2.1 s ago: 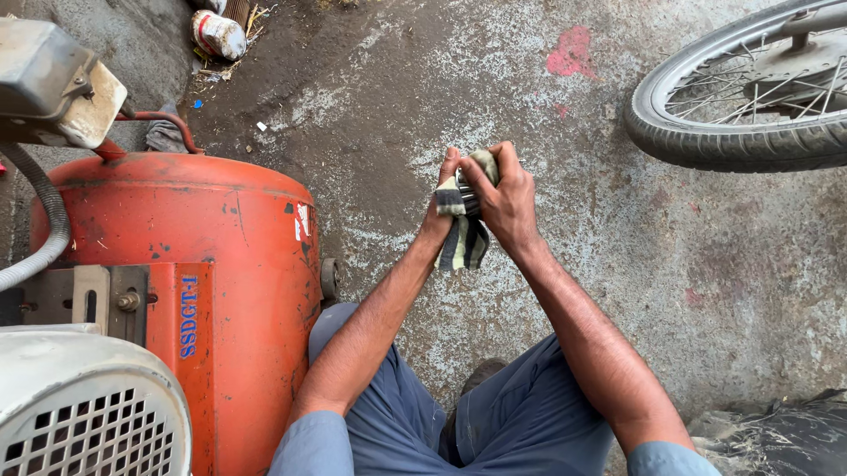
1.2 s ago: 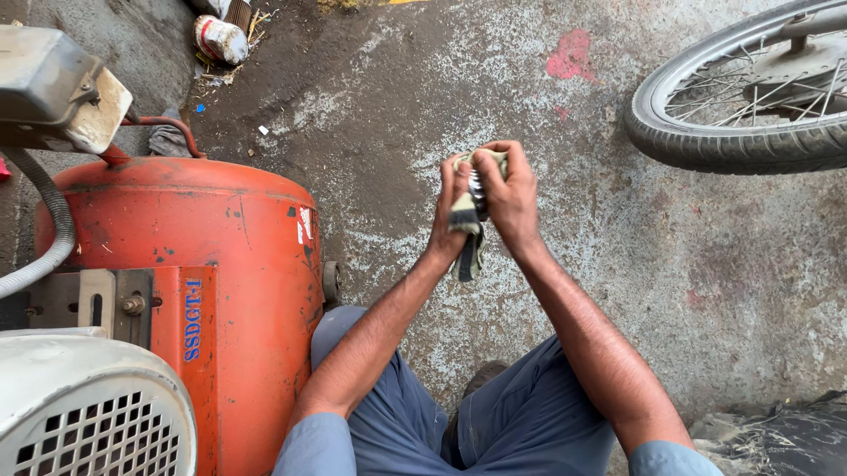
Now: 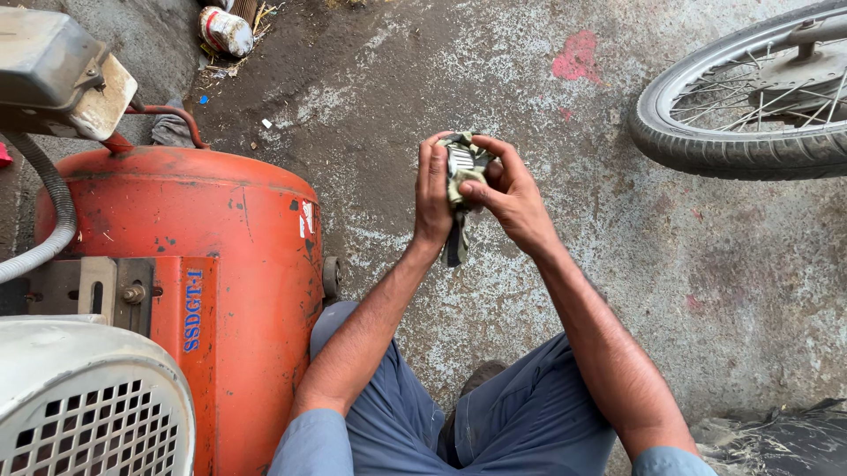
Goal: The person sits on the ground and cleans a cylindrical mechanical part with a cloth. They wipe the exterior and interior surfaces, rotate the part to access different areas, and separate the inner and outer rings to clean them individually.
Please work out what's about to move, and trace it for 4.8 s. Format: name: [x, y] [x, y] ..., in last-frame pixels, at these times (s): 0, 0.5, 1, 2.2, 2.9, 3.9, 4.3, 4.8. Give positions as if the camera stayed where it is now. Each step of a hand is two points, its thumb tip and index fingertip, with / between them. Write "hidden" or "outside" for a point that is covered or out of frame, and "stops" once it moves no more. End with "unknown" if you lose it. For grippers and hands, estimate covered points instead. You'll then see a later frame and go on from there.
steel tapered roller bearing: [462, 165] [471, 178] [514, 171] [461, 154] [468, 165] [462, 161] [471, 168] [468, 167]
green and black striped cloth: [462, 192] [464, 188] [448, 170] [509, 168] [489, 202] [485, 206] stops
left hand: [435, 153]/[452, 138] [428, 148]/[443, 137] [431, 144]/[436, 141] [436, 148]/[476, 144] [441, 148]/[487, 163] [429, 144]/[475, 149] [445, 157]/[488, 169] [444, 158]/[485, 166]
right hand: [466, 184]/[477, 141] [503, 158]/[490, 141] [547, 141]/[527, 131] [547, 132]/[542, 128] [505, 155]/[510, 156] [499, 155]/[504, 155] [499, 155]/[504, 158] [495, 162]/[495, 160]

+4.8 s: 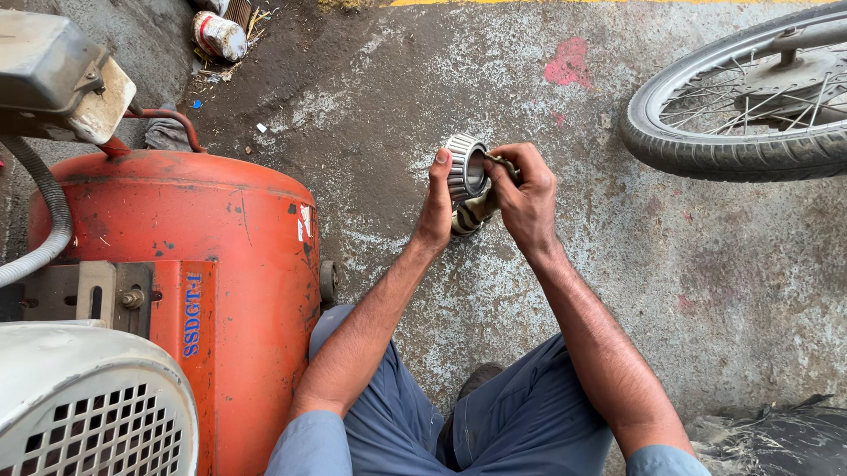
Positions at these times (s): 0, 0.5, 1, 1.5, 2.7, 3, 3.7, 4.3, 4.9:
steel tapered roller bearing: [466, 168] [460, 168] [470, 173] [464, 170] [472, 178] [474, 179] [474, 182] [477, 195] [477, 203]
green and black striped cloth: [478, 208] [473, 210] [477, 212] [473, 211] [478, 218] [478, 220] [482, 217] [489, 186] [490, 189]
left hand: [441, 159]/[482, 167] [436, 158]/[476, 169] [456, 168]/[476, 162] [446, 163]/[478, 165] [457, 166]/[484, 159] [461, 167]/[487, 177] [461, 161]/[485, 187] [467, 160]/[488, 203] [461, 156]/[499, 192]
right hand: [492, 163]/[492, 160] [484, 169]/[485, 163] [494, 162]/[495, 165] [486, 169]/[488, 167] [495, 165]/[496, 163] [496, 164]/[499, 163] [497, 165]/[501, 165] [484, 180]/[487, 174] [484, 181]/[488, 173]

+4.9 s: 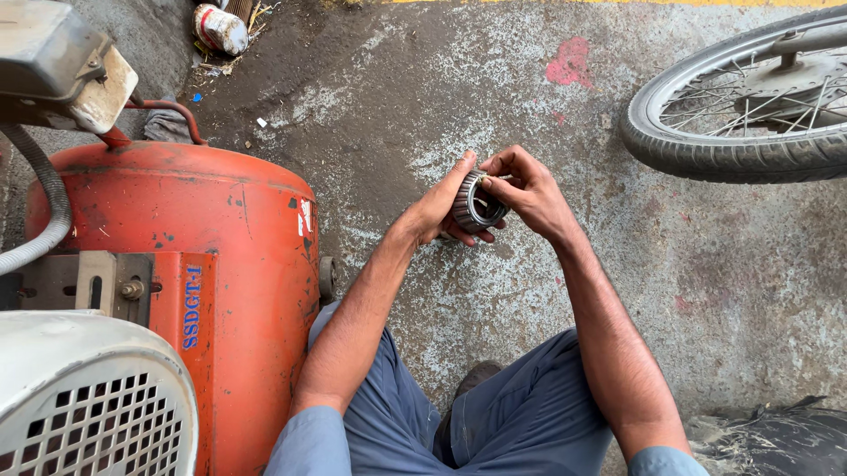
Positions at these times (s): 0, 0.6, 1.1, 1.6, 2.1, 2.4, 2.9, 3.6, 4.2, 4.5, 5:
steel tapered roller bearing: [479, 201] [480, 176] [472, 199] [485, 165] [481, 178] [478, 186] [474, 162] [486, 161] [484, 173] [483, 178] [474, 172]
green and black striped cloth: [492, 186] [472, 216] [470, 216] [476, 213] [466, 220] [463, 224] [474, 210] [476, 209] [468, 218] [466, 221] [471, 210]
left hand: [465, 153]/[500, 190] [443, 152]/[478, 171] [452, 152]/[477, 184] [458, 148]/[484, 156] [461, 153]/[486, 167] [459, 154]/[481, 173] [441, 147]/[472, 161] [455, 149]/[489, 158] [462, 154]/[487, 161] [466, 152]/[489, 168] [447, 143]/[472, 159]
right hand: [486, 178]/[491, 171] [496, 156]/[502, 156] [480, 178]/[482, 176] [511, 148]/[512, 150] [502, 158]/[504, 156] [498, 163]/[502, 163] [500, 154]/[504, 155] [509, 144]/[513, 145] [500, 157]/[504, 157] [500, 163]/[503, 159] [517, 157]/[520, 153]

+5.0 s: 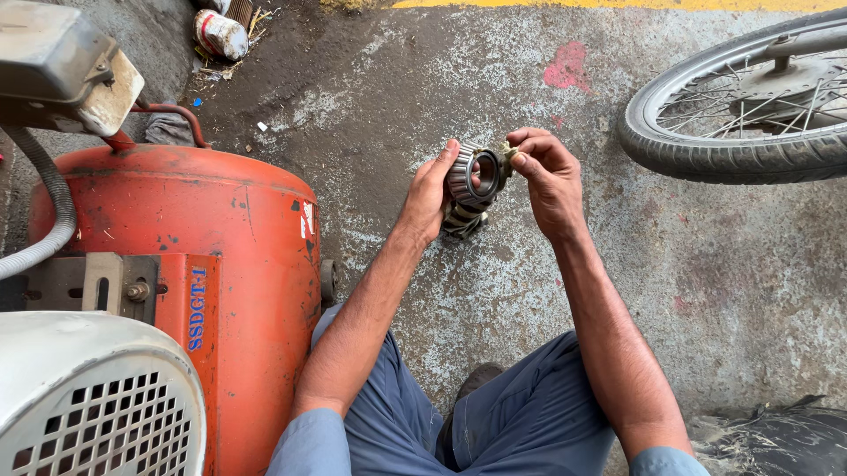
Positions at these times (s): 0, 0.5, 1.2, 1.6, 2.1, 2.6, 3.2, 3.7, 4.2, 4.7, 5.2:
steel tapered roller bearing: [474, 175] [474, 172] [472, 179] [464, 164] [480, 160] [461, 154] [459, 152] [455, 154] [466, 181] [475, 203] [481, 201]
green and black striped cloth: [471, 212] [475, 205] [476, 210] [475, 199] [485, 193] [469, 196] [468, 199] [471, 191] [448, 200] [360, 212] [336, 213]
left hand: [447, 146]/[471, 162] [460, 152]/[481, 161] [462, 154]/[478, 168] [454, 148]/[469, 162] [492, 176]/[487, 161] [475, 165]/[470, 154] [471, 165]/[468, 154] [464, 163]/[462, 156] [476, 193]/[480, 199] [494, 205]/[496, 210] [488, 194]/[486, 198]
right hand: [516, 159]/[519, 155] [509, 156]/[504, 152] [495, 171]/[488, 168] [518, 156]/[511, 155] [515, 154]/[510, 148] [508, 151]/[516, 159] [484, 168]/[482, 160] [507, 157]/[503, 153] [417, 159]/[411, 153] [297, 191]/[305, 192] [302, 163]/[310, 167]

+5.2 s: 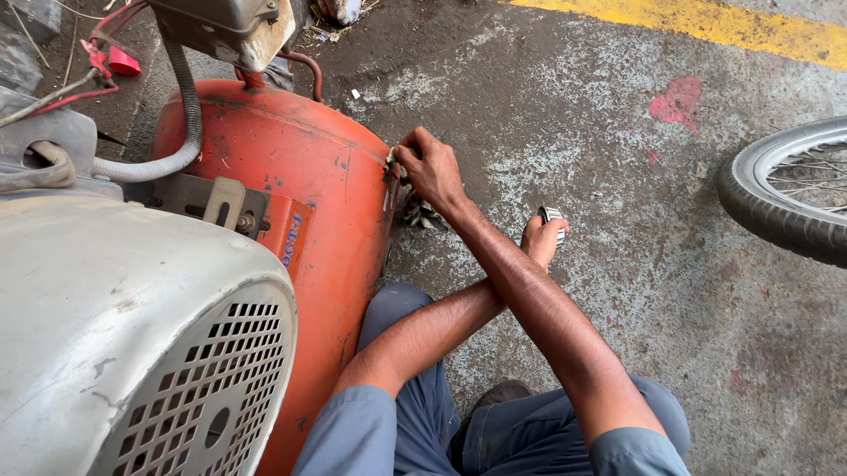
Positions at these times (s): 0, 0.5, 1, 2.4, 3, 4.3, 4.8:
steel tapered roller bearing: [553, 225] [549, 226] [570, 235] [540, 207] [542, 208] [553, 209] [554, 213]
green and black striped cloth: [416, 202] [432, 199] [591, 188] [590, 190] [553, 188] [557, 246] [592, 210]
left hand: [564, 220]/[559, 223] [568, 240]/[560, 225] [562, 205]/[578, 231] [538, 167]/[549, 174] [535, 175]/[539, 163] [540, 163]/[566, 176] [536, 164]/[563, 170]
right hand: [399, 147]/[403, 153] [429, 138]/[436, 141] [663, 154]/[660, 156] [636, 180]/[627, 188] [551, 188]/[559, 178] [588, 176]/[569, 191] [644, 174]/[617, 180]

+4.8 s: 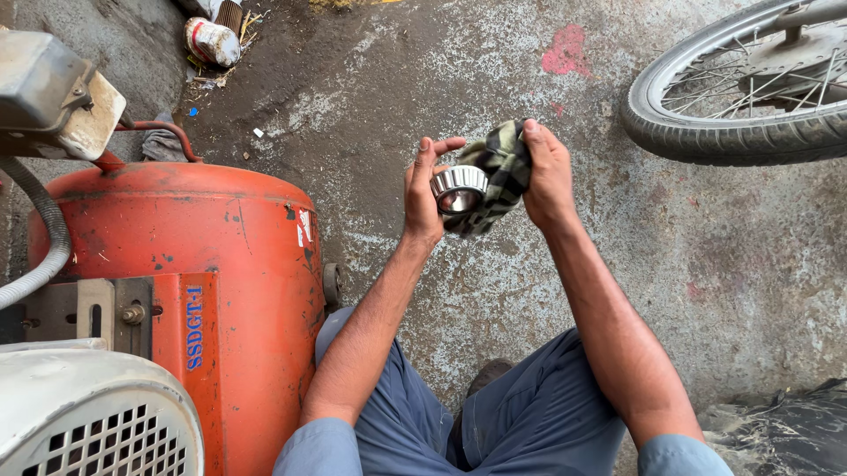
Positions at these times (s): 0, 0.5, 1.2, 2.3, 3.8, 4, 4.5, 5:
steel tapered roller bearing: [459, 189] [451, 186] [449, 184] [476, 153] [470, 176] stops
green and black striped cloth: [498, 175] [459, 177] [491, 168] [483, 210] [498, 173] [489, 139] [493, 155] [495, 155]
left hand: [422, 148]/[458, 143] [432, 149]/[457, 155] [406, 137]/[449, 140] [467, 157]/[466, 140] [447, 152]/[489, 165] [444, 150]/[489, 164] [441, 153]/[487, 172] [441, 154]/[484, 151]
right hand: [533, 125]/[512, 138] [467, 160]/[466, 160] [499, 146]/[487, 144] [494, 148]/[493, 140] [505, 138]/[506, 143] [517, 139]/[520, 141] [513, 140]/[505, 132] [521, 138]/[522, 137]

